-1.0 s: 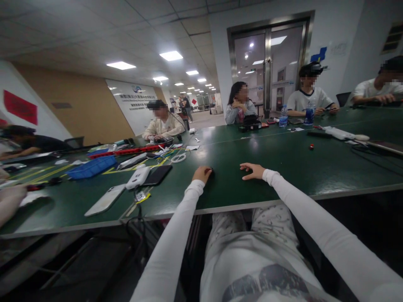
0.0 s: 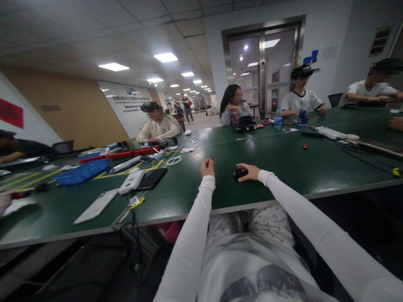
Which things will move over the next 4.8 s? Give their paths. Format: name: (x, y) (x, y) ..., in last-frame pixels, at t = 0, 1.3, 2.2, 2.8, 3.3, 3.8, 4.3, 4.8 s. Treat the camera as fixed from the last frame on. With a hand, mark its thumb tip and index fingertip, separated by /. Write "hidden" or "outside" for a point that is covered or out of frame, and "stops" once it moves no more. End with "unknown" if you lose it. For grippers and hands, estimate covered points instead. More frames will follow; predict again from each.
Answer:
black earbud case: (240, 174) (182, 180) (179, 181) stops
left hand: (212, 160)/(212, 159) (180, 176)/(180, 173) (176, 178)/(176, 177) stops

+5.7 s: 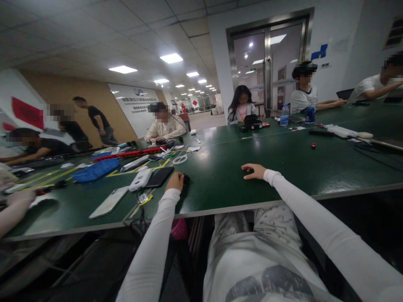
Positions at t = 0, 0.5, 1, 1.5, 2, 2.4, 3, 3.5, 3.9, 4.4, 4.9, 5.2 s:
black earbud case: (186, 179) (186, 179) (186, 179) (187, 179) (196, 177) (246, 170) (246, 170) (246, 171) (246, 171) (234, 171) (180, 179) (182, 180)
small dark earbud: hidden hidden hidden hidden hidden hidden (223, 160) (228, 163) (233, 166) hidden hidden hidden
left hand: (183, 176)/(182, 176) (183, 176)/(181, 176) (181, 176)/(180, 176) (183, 177)/(182, 177) (195, 175)/(193, 175) (241, 170)/(241, 168) (222, 160)/(222, 160) (188, 164)/(188, 162) (232, 167)/(232, 165) (233, 171)/(234, 169) (181, 177)/(180, 176) (177, 176)/(175, 175)

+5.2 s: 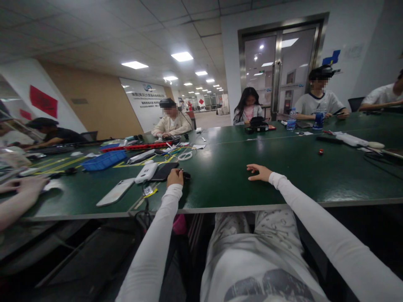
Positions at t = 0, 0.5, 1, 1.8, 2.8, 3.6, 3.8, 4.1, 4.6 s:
black earbud case: (186, 175) (186, 176) (187, 177) (186, 176) (212, 172) (250, 172) (250, 172) (251, 171) (213, 169)
small dark earbud: hidden hidden hidden hidden hidden (237, 159) (228, 157) (244, 166) hidden
left hand: (182, 171)/(180, 171) (183, 173)/(181, 174) (184, 174)/(182, 174) (185, 174)/(183, 174) (213, 172)/(212, 170) (237, 162)/(236, 160) (230, 159)/(228, 157) (243, 167)/(243, 164) (213, 169)/(213, 166)

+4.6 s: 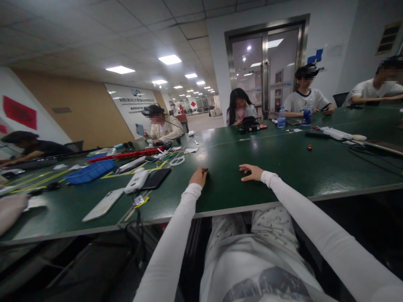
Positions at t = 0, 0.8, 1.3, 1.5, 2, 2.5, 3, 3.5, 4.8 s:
black earbud case: (206, 173) (183, 182) (183, 180) (185, 181) (224, 173) (243, 172) (244, 173) (244, 172) (187, 178)
left hand: (206, 173)/(205, 170) (180, 178)/(179, 177) (182, 179)/(182, 178) (184, 180)/(184, 177) (225, 174)/(225, 171) (240, 171)/(240, 169) (214, 162)/(212, 159) (237, 172)/(238, 168) (186, 178)/(186, 175)

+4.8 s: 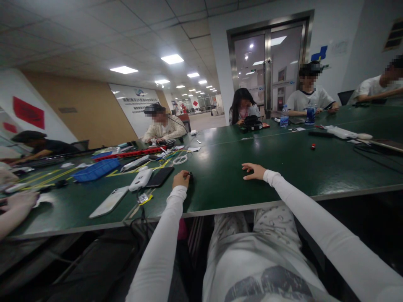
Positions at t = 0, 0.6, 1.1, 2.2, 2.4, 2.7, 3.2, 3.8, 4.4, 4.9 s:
black earbud case: (190, 176) (200, 175) (247, 171) (246, 171) (245, 172) (206, 173) (185, 178) (186, 178) (194, 176) (245, 171)
left hand: (189, 176)/(188, 174) (201, 175)/(201, 173) (244, 172)/(243, 170) (237, 169)/(237, 165) (238, 173)/(240, 169) (206, 173)/(206, 170) (183, 175)/(182, 173) (185, 177)/(184, 175) (195, 176)/(194, 175) (243, 173)/(243, 170)

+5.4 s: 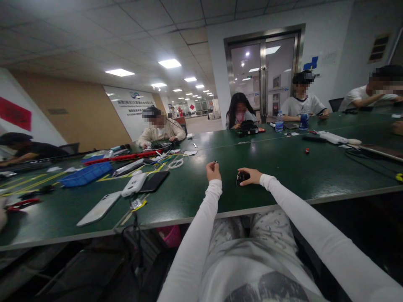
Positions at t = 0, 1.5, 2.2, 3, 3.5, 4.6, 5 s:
black earbud case: (242, 177) (180, 185) (181, 184) (243, 176) (242, 176) (181, 183) (182, 183)

